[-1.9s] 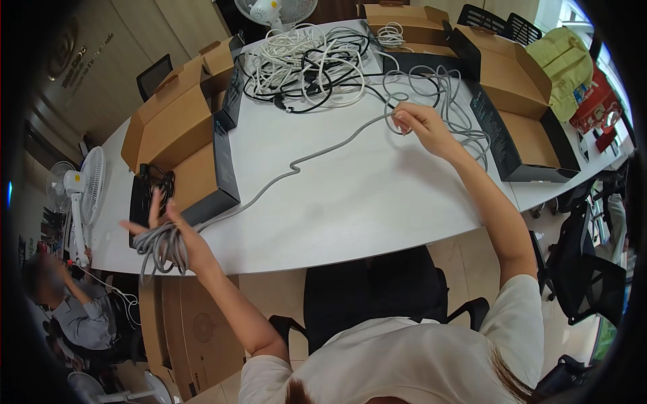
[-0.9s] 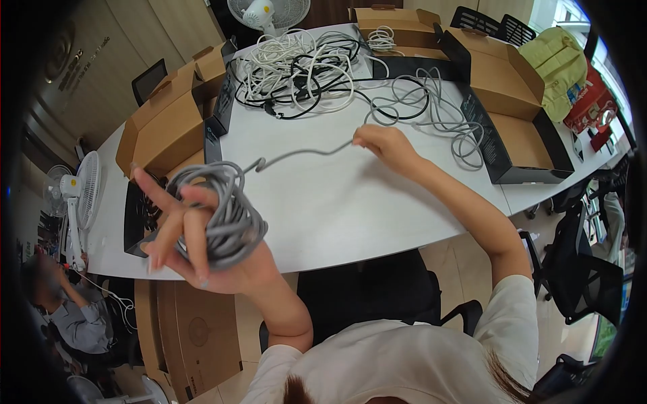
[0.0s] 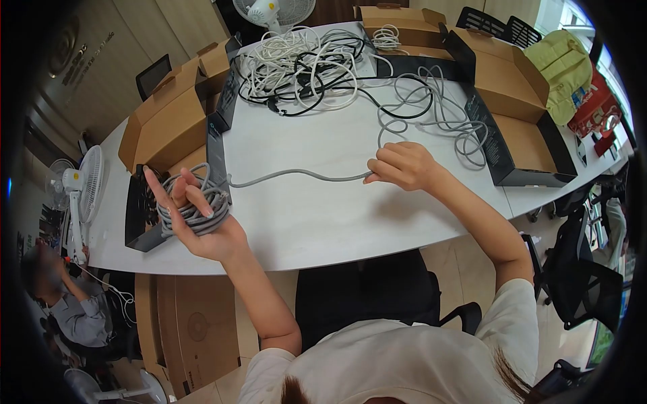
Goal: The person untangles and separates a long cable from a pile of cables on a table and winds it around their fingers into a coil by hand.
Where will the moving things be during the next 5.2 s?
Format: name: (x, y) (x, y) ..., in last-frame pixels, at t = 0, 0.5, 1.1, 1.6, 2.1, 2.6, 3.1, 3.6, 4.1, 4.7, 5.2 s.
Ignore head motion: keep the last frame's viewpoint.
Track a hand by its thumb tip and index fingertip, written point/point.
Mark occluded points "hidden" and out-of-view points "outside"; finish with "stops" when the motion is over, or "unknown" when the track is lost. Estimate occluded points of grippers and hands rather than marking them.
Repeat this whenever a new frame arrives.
long gray cable: (200, 204) (204, 196) (290, 178) (295, 225) (262, 197) (322, 246) (253, 196) (307, 214) (311, 273) (193, 264) (229, 226)
left hand: (171, 210)/(153, 171) (184, 192)/(164, 157) (317, 196)/(320, 147) (242, 265)/(246, 253) (332, 214)/(273, 147) (328, 283)/(335, 290) (229, 205)/(241, 162) (358, 263)/(336, 229) (286, 315)/(303, 328) (152, 294)/(127, 284) (292, 212)/(247, 187)
right hand: (367, 177)/(375, 166) (379, 179)/(370, 176) (383, 146)/(383, 140) (333, 168)/(331, 161) (347, 232)/(346, 220) (366, 215)/(370, 201) (351, 240)/(353, 232) (376, 230)/(378, 223) (356, 205)/(362, 194) (361, 193)/(370, 189) (364, 224)/(376, 220)

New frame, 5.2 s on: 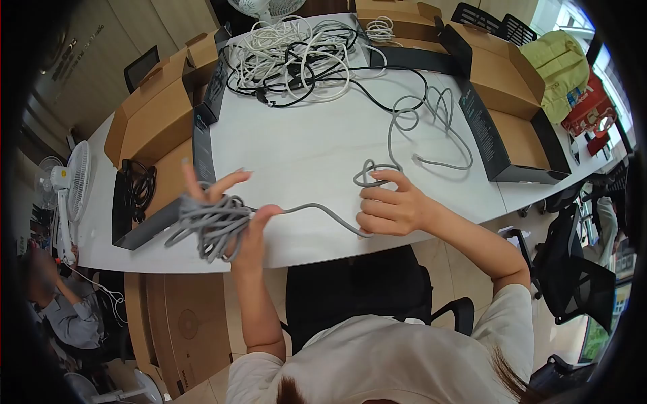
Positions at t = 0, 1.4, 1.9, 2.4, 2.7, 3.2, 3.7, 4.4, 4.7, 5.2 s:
long gray cable: (215, 224) (211, 206) (244, 211) (278, 219) (274, 230) (253, 231) (229, 233) (273, 256) (275, 295) (266, 270)
left hand: (282, 209)/(234, 182) (166, 215)/(165, 213) (265, 217)/(263, 188) (325, 209)/(317, 191) (325, 218)/(313, 199) (304, 212)/(285, 191) (268, 210)/(243, 174) (311, 276)/(314, 265) (291, 335)/(306, 323) (206, 285)/(251, 309)
right hand: (357, 221)/(370, 216) (370, 210)/(372, 185) (393, 221)/(403, 223) (408, 284)/(391, 249) (341, 209)/(323, 198) (354, 184)/(347, 180) (380, 180)/(374, 174) (400, 61)/(390, 66) (404, 34)/(398, 44) (355, 100)/(348, 105)

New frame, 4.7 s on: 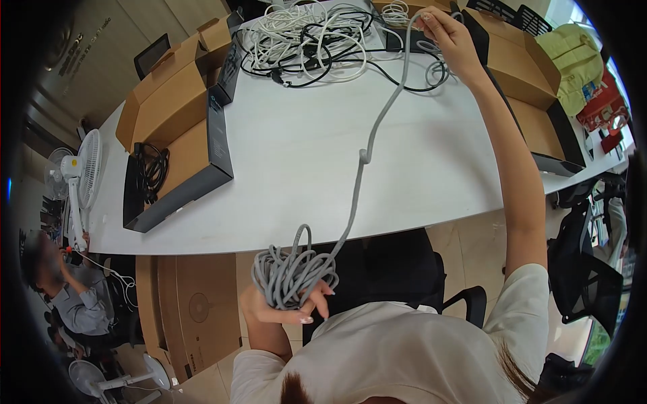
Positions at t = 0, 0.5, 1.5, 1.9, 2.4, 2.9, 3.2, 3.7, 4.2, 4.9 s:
long gray cable: (291, 273) (282, 247) (267, 209) (272, 204) (316, 216) (305, 277) (220, 225) (232, 182) (216, 193) (222, 175)
left hand: (305, 317)/(321, 304) (219, 262)/(265, 287) (313, 205)/(309, 221) (321, 214)/(305, 223) (337, 248)/(337, 232) (318, 331)/(330, 307) (167, 279)/(162, 296) (160, 202)/(156, 225) (155, 215)/(153, 231) (170, 186)/(164, 143)
right hand: (423, 14)/(416, 24) (374, 78)/(366, 83) (396, 94)/(393, 89) (394, 121)/(412, 131) (419, 64)/(426, 93) (366, 98)/(368, 120) (345, 125)/(339, 115) (343, 123)/(337, 112) (377, 102)/(359, 92) (371, 154)/(380, 182)

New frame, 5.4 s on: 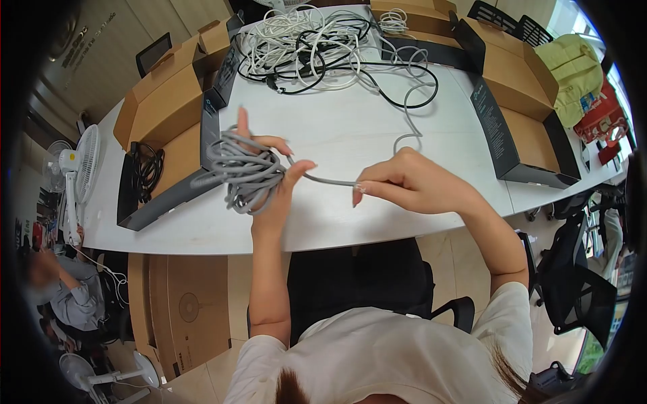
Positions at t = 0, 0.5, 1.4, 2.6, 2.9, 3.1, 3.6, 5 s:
long gray cable: (246, 172) (322, 197) (263, 172) (240, 159) (262, 168) (281, 169) (233, 166) (224, 201)
left hand: (317, 161)/(253, 117) (355, 229)/(358, 198) (342, 214)/(258, 114) (173, 169)/(207, 122) (312, 178)/(260, 117) (360, 194)/(313, 132) (281, 162)/(267, 144) (283, 189)/(236, 153)
right hand: (361, 195)/(361, 204) (380, 167)/(405, 142) (346, 203)/(346, 196) (351, 159)/(353, 150) (335, 201)/(336, 187) (351, 197)/(349, 187) (416, 131)/(410, 126) (412, 161)/(455, 180)

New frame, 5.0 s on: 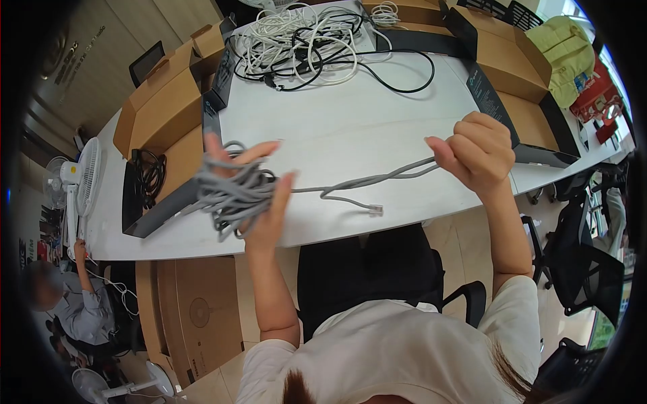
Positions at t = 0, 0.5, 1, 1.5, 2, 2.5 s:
long gray cable: (236, 192) (350, 210) (329, 190) (351, 192) (369, 250) (296, 295)
left hand: (294, 177)/(244, 144) (391, 250)/(393, 200) (371, 184)/(359, 166) (399, 228)/(379, 184) (357, 315)/(389, 285) (267, 333)/(290, 343)
right hand: (418, 142)/(461, 157) (424, 113)/(455, 125) (413, 233)/(417, 213) (455, 187)/(455, 179) (521, 73)/(513, 63) (490, 47)/(486, 42)

